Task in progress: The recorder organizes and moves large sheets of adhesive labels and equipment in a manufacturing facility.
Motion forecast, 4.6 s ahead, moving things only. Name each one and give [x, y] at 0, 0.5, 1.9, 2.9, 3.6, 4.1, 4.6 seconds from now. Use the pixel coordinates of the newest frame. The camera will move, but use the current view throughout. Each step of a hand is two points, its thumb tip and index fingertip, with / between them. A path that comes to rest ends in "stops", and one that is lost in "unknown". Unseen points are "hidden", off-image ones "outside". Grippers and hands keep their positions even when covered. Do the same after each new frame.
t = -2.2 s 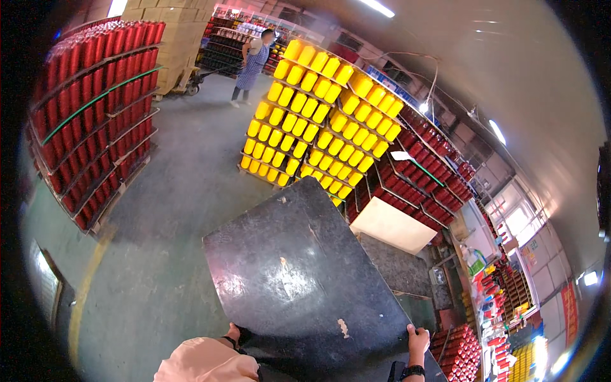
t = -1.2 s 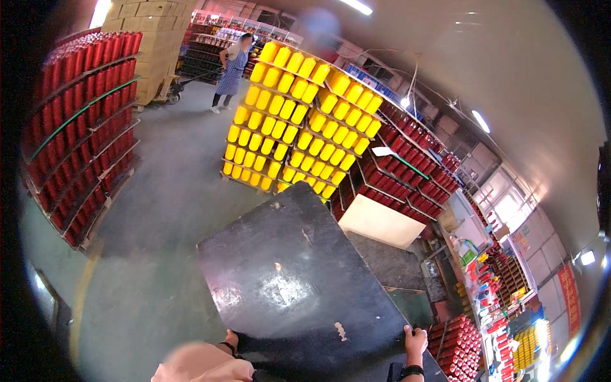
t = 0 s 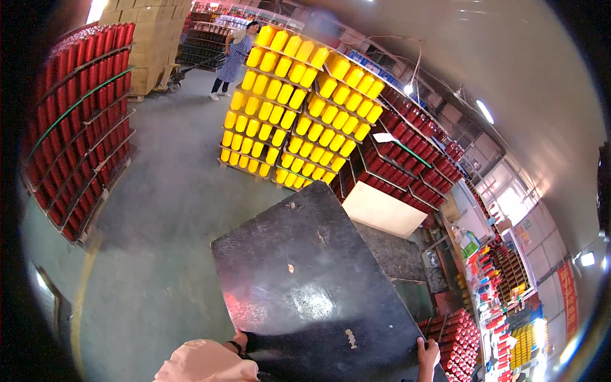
large black board: [318, 291] [348, 298] [431, 337] [478, 331] [490, 335] [491, 349] [485, 351]
left hand: [243, 326]/[238, 332] [264, 333]/[260, 337] [374, 319]/[377, 325] [438, 319]/[436, 324] [462, 320]/[457, 325] [476, 338]/[470, 337] [476, 339]/[471, 337]
right hand: [420, 340]/[427, 348] [456, 351]/[461, 358] [500, 341]/[507, 345] [520, 340]/[523, 344] [516, 356]/[515, 360] outside outside

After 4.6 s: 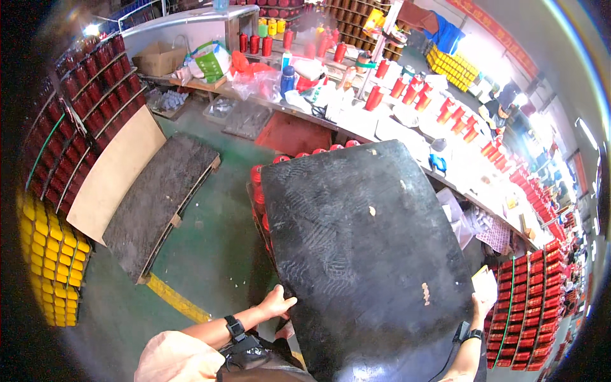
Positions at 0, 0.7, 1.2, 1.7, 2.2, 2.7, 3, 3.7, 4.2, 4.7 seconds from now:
large black board: [372, 263] [350, 249] [340, 238] [337, 239] [336, 240] [339, 250] [339, 250] [330, 226] [334, 223] [334, 223]
left hand: [297, 299]/[284, 295] [284, 289]/[270, 284] [280, 275]/[269, 273] [276, 276]/[265, 273] [274, 273]/[260, 267] [225, 243]/[222, 243] [219, 203]/[219, 204] [250, 168]/[246, 168] stops
right hand: [476, 295]/[477, 299] [450, 276]/[451, 283] [435, 266]/[439, 272] [431, 266]/[434, 273] [427, 268]/[440, 266] [366, 321]/[375, 311] [334, 309]/[341, 303] [271, 276]/[284, 279] [271, 270]/[285, 270] [272, 267]/[284, 266]

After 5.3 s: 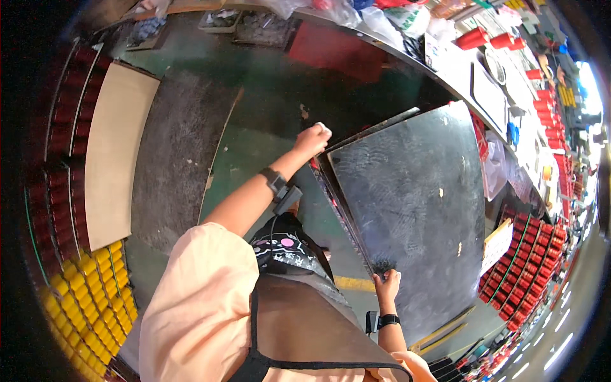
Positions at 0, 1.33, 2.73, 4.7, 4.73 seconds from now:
large black board: [417, 212] [448, 248] [448, 248] [443, 277] [442, 278]
left hand: [332, 133]/[329, 139] [435, 253]/[439, 242] [447, 321]/[444, 319] [459, 306]/[457, 302] [460, 305]/[458, 302]
right hand: [377, 277]/[388, 277] [362, 350]/[361, 350] [394, 381]/[393, 381] [506, 287]/[505, 286] [506, 287]/[506, 286]

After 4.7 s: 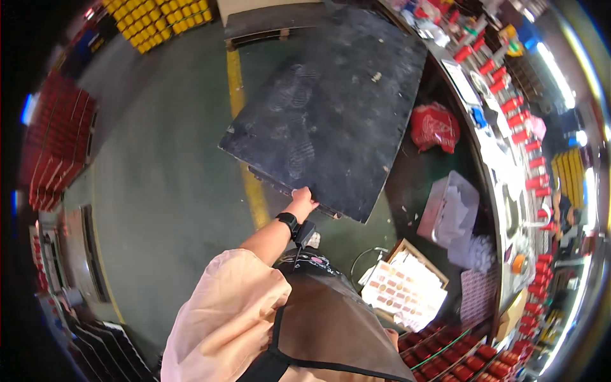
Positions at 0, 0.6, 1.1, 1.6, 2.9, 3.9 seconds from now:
large black board: [329, 107] [333, 103] [349, 80] [357, 66] [361, 76] [367, 71]
left hand: [307, 188]/[309, 187] [307, 184]/[309, 183] [295, 180]/[300, 182] [323, 208]/[308, 195] [432, 201]/[429, 208] [429, 199]/[429, 208]
right hand: [384, 328]/[384, 327] [405, 285]/[404, 287] [429, 234]/[429, 236] [458, 169]/[458, 171] [413, 33]/[414, 34] [417, 34]/[419, 34]

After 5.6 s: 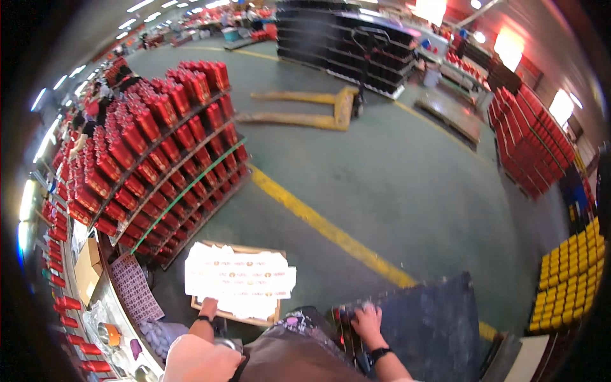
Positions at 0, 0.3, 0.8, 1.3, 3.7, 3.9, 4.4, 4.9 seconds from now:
left hand: [212, 309]/[212, 305] [205, 280]/[203, 281] [343, 129]/[341, 129] [289, 129]/[284, 133] [184, 70]/[184, 72] [181, 76]/[181, 78] [173, 59]/[171, 60] [178, 53]/[177, 54]
right hand: [351, 319]/[353, 308] [354, 302]/[355, 301] [375, 250]/[368, 258] [385, 141]/[388, 144] [232, 41]/[232, 41] [212, 45]/[212, 45] [228, 42]/[230, 43] [218, 35]/[219, 35]

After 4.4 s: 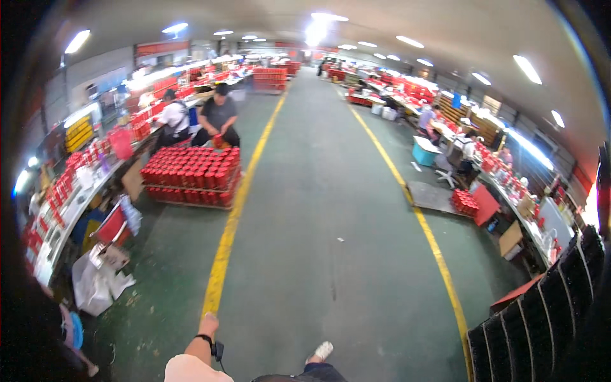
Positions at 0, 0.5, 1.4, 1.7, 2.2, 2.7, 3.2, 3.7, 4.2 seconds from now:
left hand: [217, 319]/[214, 318] [265, 281]/[263, 278] [356, 158]/[355, 158] [355, 156]/[353, 157] [382, 125]/[381, 126] [380, 129]/[378, 130] [391, 114]/[390, 114] [392, 113]/[390, 113] [395, 104]/[394, 104]
right hand: outside [420, 285]/[421, 287] [434, 204]/[436, 206] [431, 164]/[431, 168] [433, 176]/[433, 179] [433, 142]/[433, 144] [432, 142]/[433, 143] [430, 127]/[430, 127] [426, 121]/[427, 122]

